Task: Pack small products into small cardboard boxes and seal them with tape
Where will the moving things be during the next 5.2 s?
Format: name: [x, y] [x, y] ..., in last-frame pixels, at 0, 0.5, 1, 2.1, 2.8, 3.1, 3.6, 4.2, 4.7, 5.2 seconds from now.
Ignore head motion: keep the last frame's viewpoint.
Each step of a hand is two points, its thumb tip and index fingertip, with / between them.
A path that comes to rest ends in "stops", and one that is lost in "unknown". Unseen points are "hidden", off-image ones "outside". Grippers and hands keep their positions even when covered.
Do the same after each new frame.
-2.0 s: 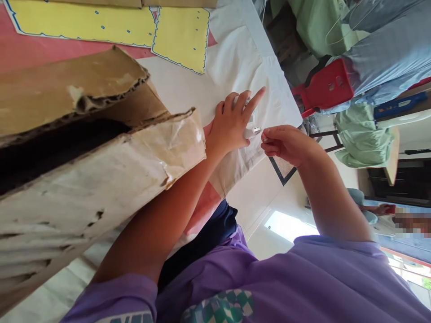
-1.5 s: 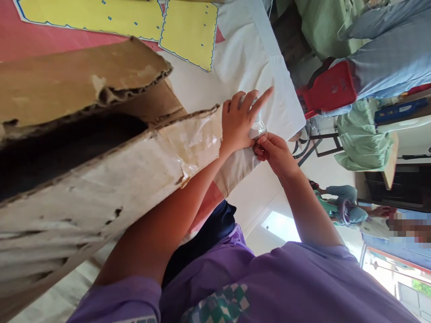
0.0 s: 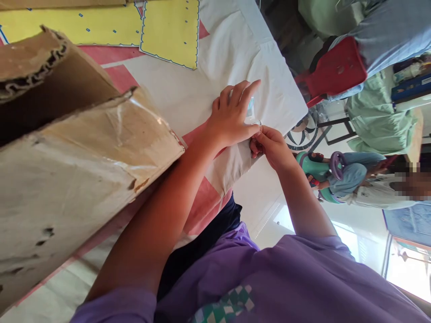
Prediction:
small cardboard box with printed flap: [77, 161] [77, 161] [77, 161] [77, 161] [77, 161] [77, 161] [97, 157] [99, 160] [74, 164] [38, 173]
strip of clear tape: [259, 126] [260, 126] [259, 127] hidden [201, 238] hidden hidden hidden [91, 96] hidden
left hand: [253, 126]/[262, 83] [253, 126]/[262, 83] [255, 130]/[263, 85] [262, 126]/[261, 96] [191, 259]/[194, 256] unknown
right hand: [254, 129]/[254, 139] [253, 129]/[254, 139] [247, 129]/[252, 141] [265, 148]/[274, 158] [218, 233]/[189, 252] unknown

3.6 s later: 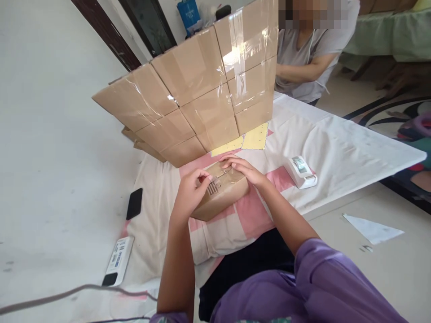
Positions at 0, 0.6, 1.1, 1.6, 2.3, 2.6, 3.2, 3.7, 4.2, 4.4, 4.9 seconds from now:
small cardboard box with printed flap: [219, 191] [219, 192] [213, 191] [207, 191] outside [404, 168] [295, 96] [287, 106] stops
small brown cardboard box: [150, 149] [150, 149] [150, 149] [150, 149] [150, 149] [150, 149] [150, 149] [150, 149] [144, 145] [146, 143] [138, 152]
strip of clear tape: [213, 179] [228, 167] [230, 168] hidden hidden hidden hidden hidden hidden hidden hidden
left hand: [210, 176]/[210, 181] [225, 165]/[223, 171] [230, 170]/[226, 174] [233, 176]/[227, 173] [254, 157]/[251, 163] [259, 175]/[258, 178] [259, 176]/[261, 179] [169, 178]/[171, 176] [155, 159]/[145, 160] [154, 157]/[150, 156] [154, 158]/[135, 165]
right hand: [231, 164]/[223, 170] [234, 163]/[222, 166] [235, 164]/[222, 166] [236, 204]/[230, 159] unknown

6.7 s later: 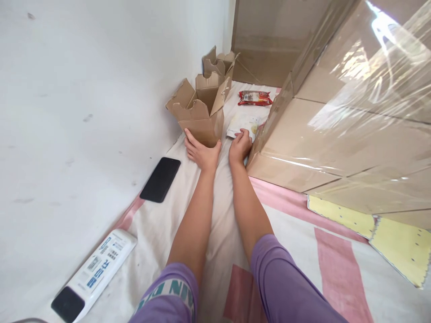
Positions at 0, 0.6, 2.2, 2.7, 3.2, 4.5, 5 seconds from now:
small brown cardboard box: [201, 115] [200, 113] [146, 116] outside outside outside outside
white product pouch: [244, 125] [243, 123] [209, 147] [348, 316] outside hidden outside
left hand: [218, 142]/[185, 130] [217, 142]/[185, 131] [209, 191]/[133, 164] outside/[328, 262] outside/[317, 262] outside/[318, 296] outside/[358, 316]
right hand: [240, 135]/[240, 129] [235, 141]/[241, 131] [227, 189]/[242, 148] outside outside unknown

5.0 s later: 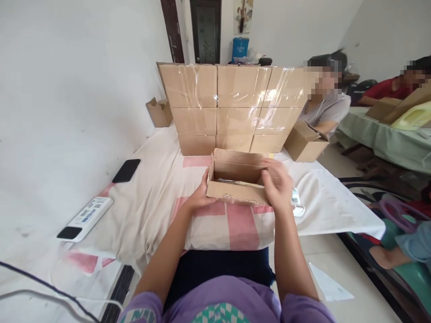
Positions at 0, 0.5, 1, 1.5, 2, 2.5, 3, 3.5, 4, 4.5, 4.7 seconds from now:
strip of clear tape: hidden hidden hidden hidden hidden [303, 216] [302, 223] [248, 191] [227, 166] [243, 163] [243, 164]
left hand: [221, 199]/[210, 167] [213, 173]/[207, 151] [213, 173]/[218, 171] [295, 221]/[307, 198] [292, 218]/[299, 188] [292, 217]/[299, 187] [298, 211]/[302, 194] [243, 185]/[241, 192] [226, 164]/[222, 170] [244, 167]/[240, 171] [243, 169]/[239, 173]
right hand: [268, 175]/[265, 167] [262, 175]/[261, 164] [292, 188]/[288, 184] [311, 199]/[303, 207] unknown

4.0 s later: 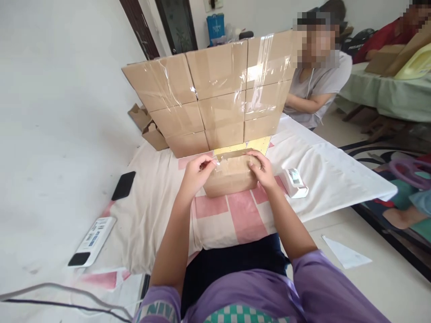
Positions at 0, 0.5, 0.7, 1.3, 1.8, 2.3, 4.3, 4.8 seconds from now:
small brown cardboard box: [230, 174] [230, 174] [230, 174] [233, 174] [339, 96] [281, 120] [293, 118] [293, 118]
small brown cardboard box: [155, 136] [155, 136] [155, 136] [155, 136] [155, 136] [155, 136] hidden [193, 164]
yellow snack carton: hidden hidden hidden hidden hidden hidden [156, 160] [207, 194]
strip of clear tape: [218, 163] [235, 155] [235, 156] hidden hidden hidden hidden hidden
left hand: [215, 161]/[213, 168] [237, 159]/[233, 165] [237, 162]/[233, 166] [239, 164]/[230, 153] [179, 156]/[175, 147] [167, 154]/[149, 150] unknown
right hand: [248, 161]/[245, 155] [247, 164]/[243, 162] [248, 164]/[244, 163] [247, 180]/[249, 150] [333, 123]/[368, 106] [268, 112]/[284, 99] [153, 163]/[146, 149] [214, 196]/[208, 186]

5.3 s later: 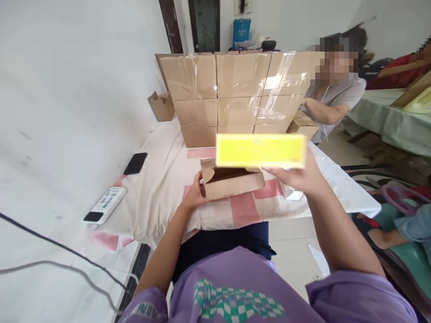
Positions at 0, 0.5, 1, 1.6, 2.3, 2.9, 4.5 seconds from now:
small brown cardboard box: [231, 179] [227, 179] [226, 175] [227, 174] [227, 175] [222, 177] [222, 177]
yellow snack carton: [261, 151] [222, 171] [217, 174] hidden hidden hidden hidden
left hand: [216, 201]/[203, 168] [216, 202]/[203, 169] [216, 201]/[203, 168] [210, 174]/[188, 155] [224, 178]/[221, 170] [295, 200]/[298, 171] [295, 198]/[295, 172]
right hand: [259, 166]/[252, 144] [229, 176]/[223, 170] [223, 172]/[224, 176] [253, 179]/[252, 161] [302, 180]/[299, 180] [297, 185]/[297, 190] [294, 195]/[294, 199]

